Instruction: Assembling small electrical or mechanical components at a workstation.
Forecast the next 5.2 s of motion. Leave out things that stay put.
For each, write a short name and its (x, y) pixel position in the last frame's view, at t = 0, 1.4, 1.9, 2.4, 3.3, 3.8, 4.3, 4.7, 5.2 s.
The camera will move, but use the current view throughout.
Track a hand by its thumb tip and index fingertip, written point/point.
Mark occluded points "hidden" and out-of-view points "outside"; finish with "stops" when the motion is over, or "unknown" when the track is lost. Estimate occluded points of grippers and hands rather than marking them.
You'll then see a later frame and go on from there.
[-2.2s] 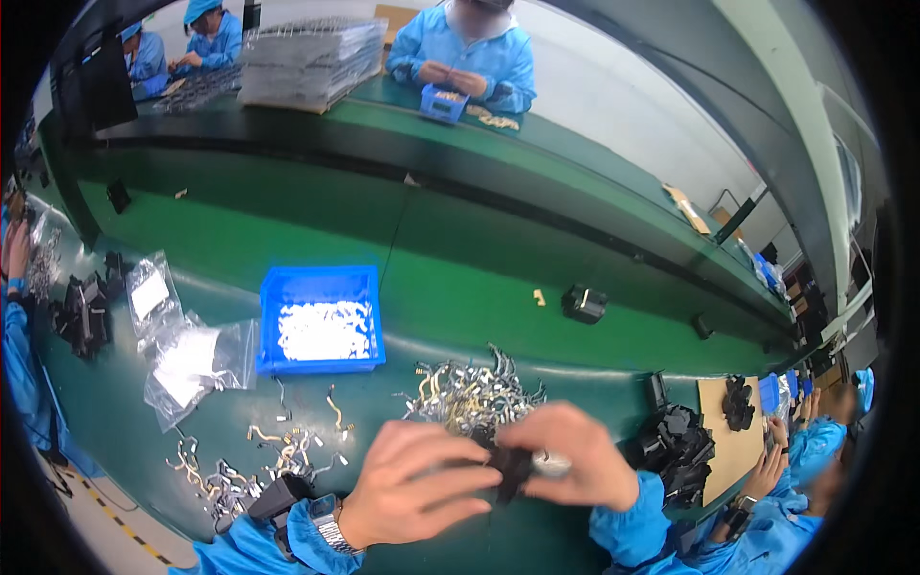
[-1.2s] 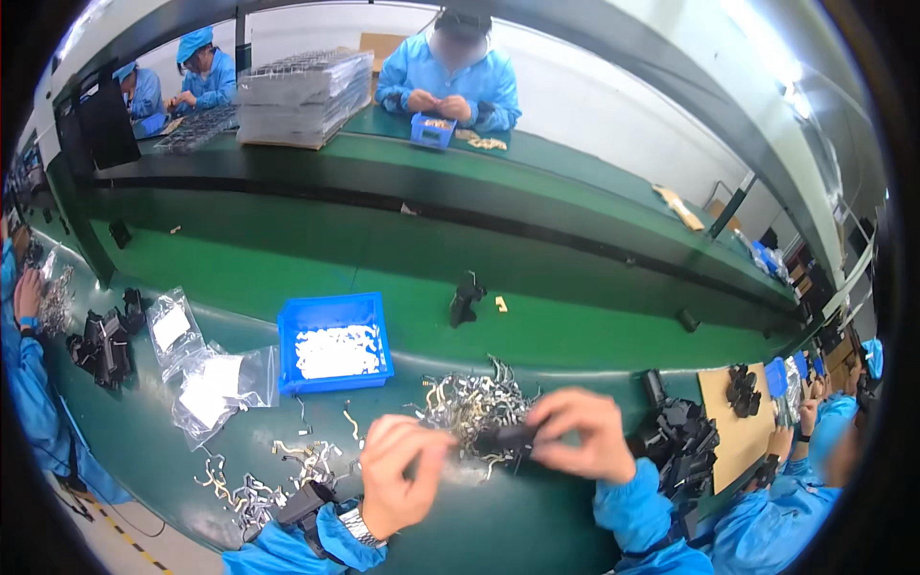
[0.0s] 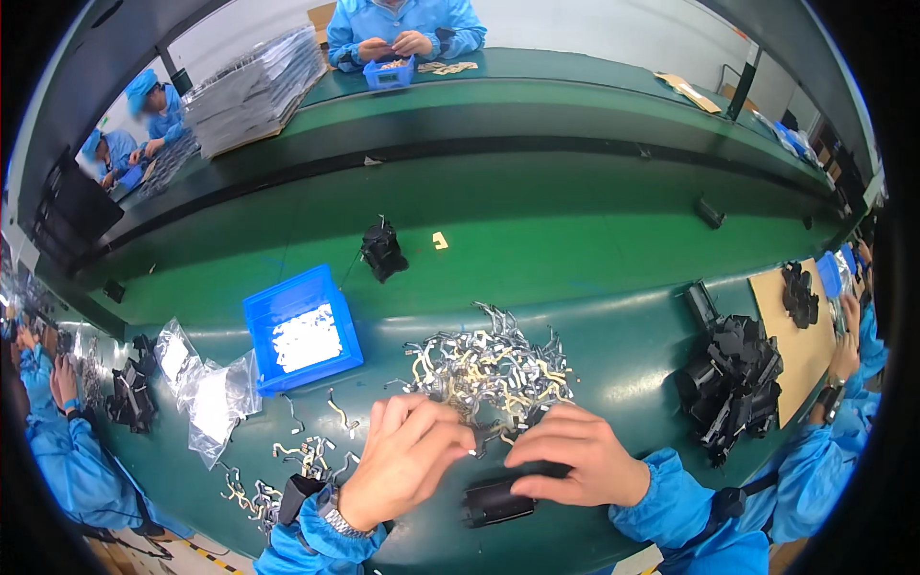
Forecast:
black plastic housing: (499, 502) (499, 502) (499, 502) (485, 486) (526, 463) (523, 463) (531, 463) (530, 456) (521, 460)
small flex cable: (476, 446) (595, 473) (529, 479) (517, 428) (526, 486) (523, 489) (518, 485) (499, 484) (499, 472)
left hand: (460, 455)/(467, 446) (390, 408)/(398, 377) (522, 488)/(519, 478) (466, 514)/(485, 462) (501, 487)/(513, 437) (505, 487)/(511, 437) (502, 484)/(516, 439) (498, 484)/(506, 436) (478, 475)/(478, 466)
right hand: (509, 491)/(514, 469) (599, 483)/(604, 481) (541, 492)/(546, 482) (545, 448)/(542, 438) (575, 499)/(553, 495) (567, 499)/(547, 497) (564, 504)/(539, 498) (520, 501)/(504, 497) (520, 494)/(507, 485)

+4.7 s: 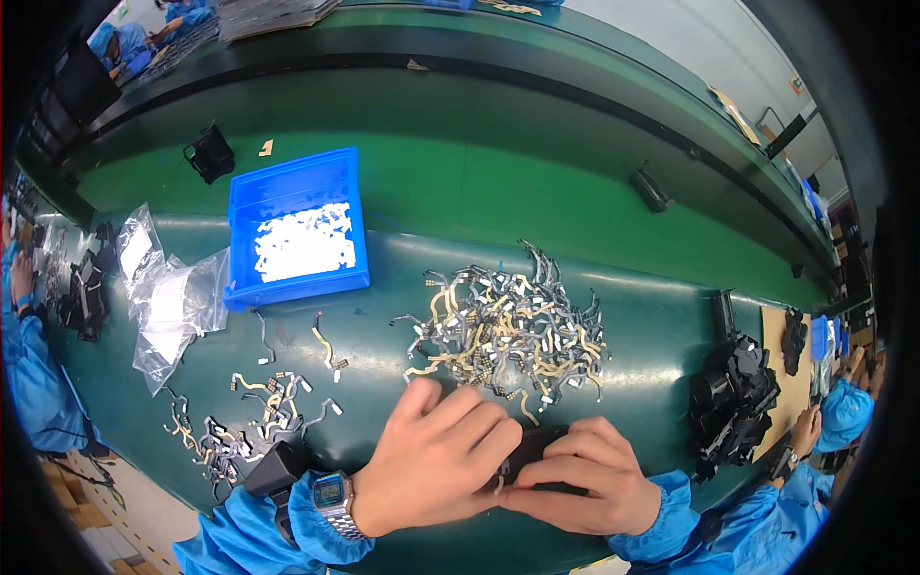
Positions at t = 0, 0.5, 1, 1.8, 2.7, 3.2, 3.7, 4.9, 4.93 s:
black plastic housing: (532, 457) (522, 461) (528, 475) (531, 470) (527, 446) (528, 445) (527, 451) (537, 497) (533, 498)
left hand: (499, 485)/(507, 436) (480, 475)/(480, 466) (473, 465)/(481, 457) (475, 456)/(481, 449) (494, 485)/(508, 473) (499, 489)/(510, 471) (507, 485)/(507, 470) (509, 491)/(522, 478) (509, 487)/(525, 473)
right hand: (521, 501)/(505, 498) (521, 494)/(509, 486) (507, 499)/(501, 454) (520, 496)/(507, 450) (519, 497)/(525, 485) (516, 503)/(520, 486) (521, 492)/(528, 474) (539, 494)/(509, 437) (540, 490)/(510, 431)

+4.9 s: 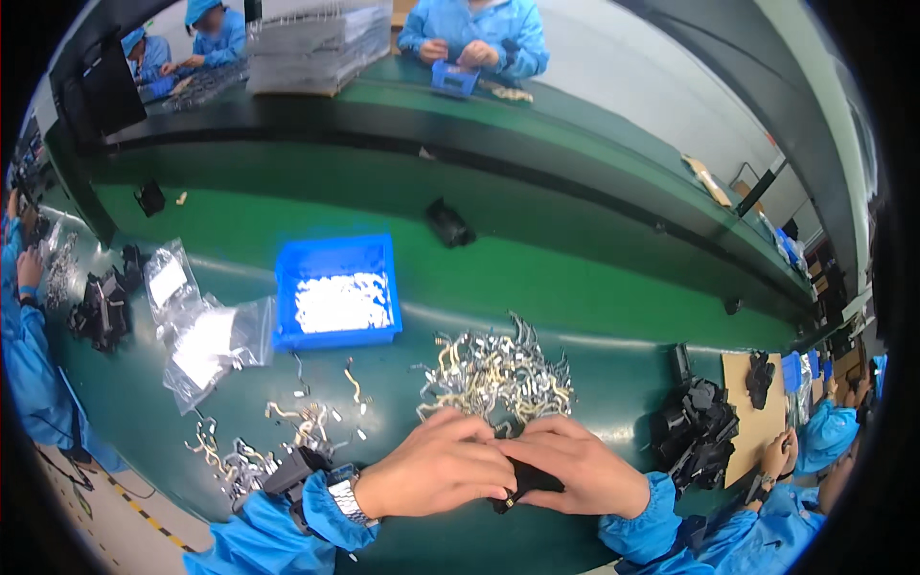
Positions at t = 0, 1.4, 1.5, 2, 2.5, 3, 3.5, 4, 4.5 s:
black plastic housing: (526, 477) (569, 247) stops
black plastic housing: hidden hidden (569, 390) (473, 501) (486, 507) stops
small flex cable: hidden hidden hidden hidden hidden hidden (481, 444) (493, 441) (495, 428)
left hand: (500, 494)/(513, 482) (470, 431)/(475, 420) (461, 420)/(467, 410) (442, 417)/(456, 407) (442, 420)/(448, 403) (424, 391)/(432, 385) (469, 441)/(469, 431) (480, 450)/(486, 439) (477, 444)/(481, 434)
right hand: (525, 500)/(500, 447) (608, 378)/(595, 341) (575, 421)/(550, 392) (509, 514)/(498, 521) (506, 510)/(496, 512) (508, 489)/(501, 487) (496, 457)/(503, 430) (499, 450)/(505, 441) (502, 442)/(510, 435)

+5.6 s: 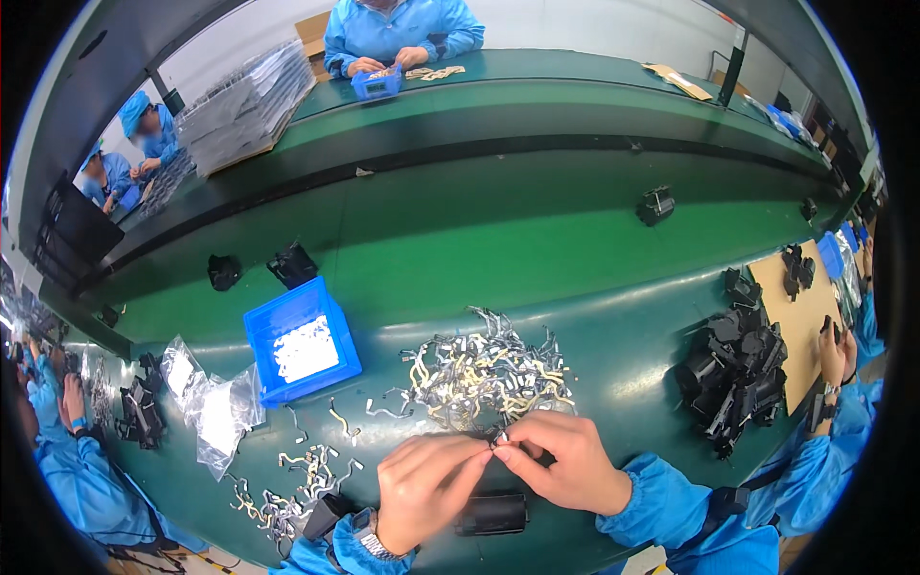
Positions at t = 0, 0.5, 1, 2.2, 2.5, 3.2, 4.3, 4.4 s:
black plastic housing: (492, 513) (492, 513) (492, 513) (492, 513) (492, 513) (503, 515) (521, 492) (521, 492)
small flex cable: (497, 438) (501, 431) (493, 437) (506, 423) (497, 439) (531, 456) (515, 522) (515, 523)
left hand: (483, 456)/(480, 447) (435, 422)/(438, 411) (477, 445)/(481, 417) (473, 444)/(469, 421) (482, 456)/(480, 436) (482, 543)/(514, 501) (507, 523)/(518, 473) (507, 522)/(518, 473)
right hand: (497, 452)/(505, 444) (508, 444)/(514, 436) (502, 455)/(509, 447) (517, 429)/(523, 425) (507, 446)/(511, 436) (553, 482)/(557, 465) (547, 531)/(532, 527) (547, 531)/(532, 527)

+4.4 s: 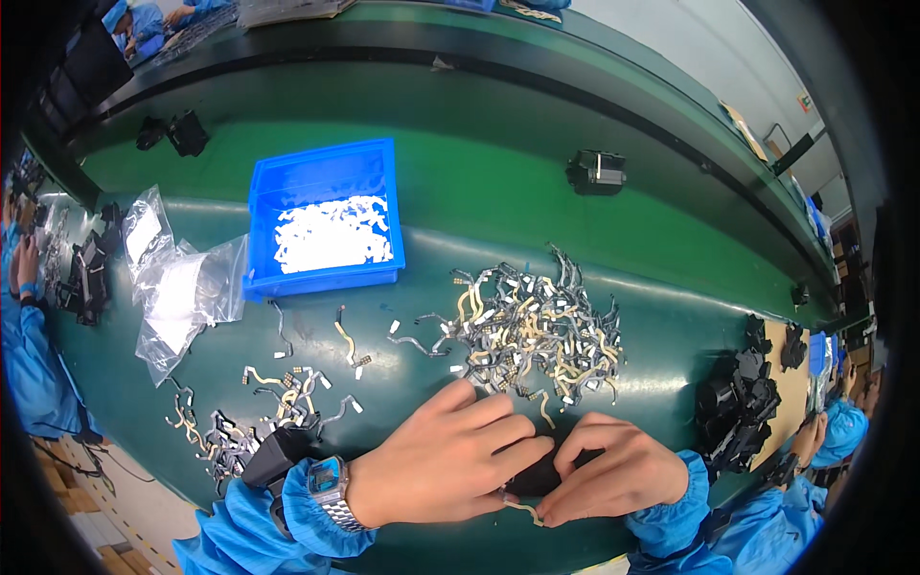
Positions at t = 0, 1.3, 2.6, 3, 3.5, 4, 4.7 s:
black plastic housing: (532, 473) (532, 464) (543, 473) (548, 450) (542, 449) (544, 457) (689, 197)
small flex cable: (525, 509) (509, 473) hidden hidden hidden hidden hidden
left hand: (507, 505)/(542, 452) (484, 484)/(508, 456) (475, 449)/(476, 449) (500, 490)/(513, 471) (511, 491)/(517, 476) (525, 488)/(526, 474) (514, 432)/(520, 411)
right hand: (560, 524)/(547, 518) (523, 495)/(520, 482) (527, 495)/(536, 478) (531, 495)/(535, 470) (533, 499)/(535, 493) (534, 504)/(551, 499) (602, 218)/(641, 186)

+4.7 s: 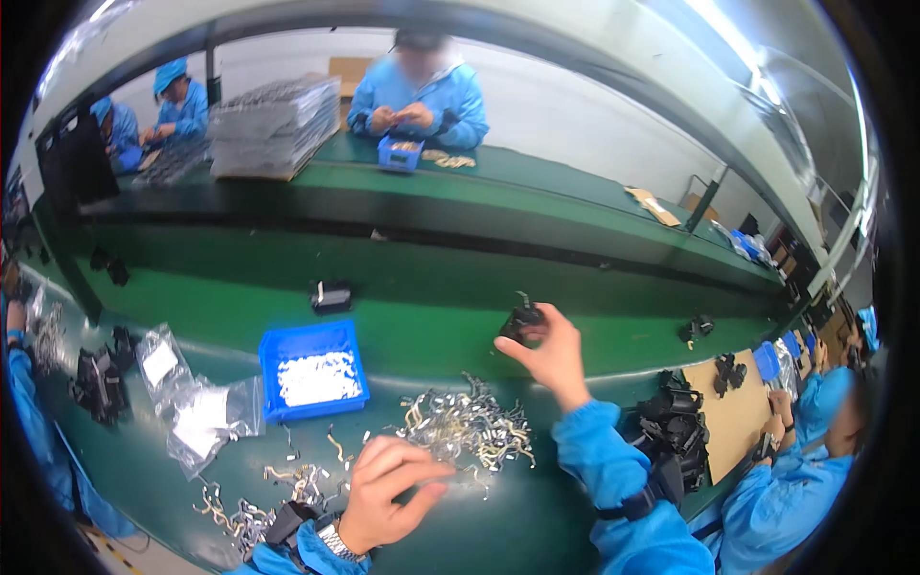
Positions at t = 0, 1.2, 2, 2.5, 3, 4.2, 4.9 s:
black plastic housing: (525, 326) (463, 325) stops
small flex cable: hidden hidden (448, 492) (472, 504) (477, 500) (476, 475) (488, 489)
left hand: (446, 486)/(447, 472) (408, 459)/(407, 459) (445, 480)/(451, 472) (469, 493)/(470, 482) (468, 498)/(466, 485) (431, 484)/(458, 460) (447, 548)/(459, 499)
right hand: (497, 341)/(527, 308) (513, 523)/(497, 524) (509, 479)/(492, 474) (478, 496)/(480, 484) (480, 495)/(486, 489) (483, 493)/(488, 487) (510, 509)/(513, 501)

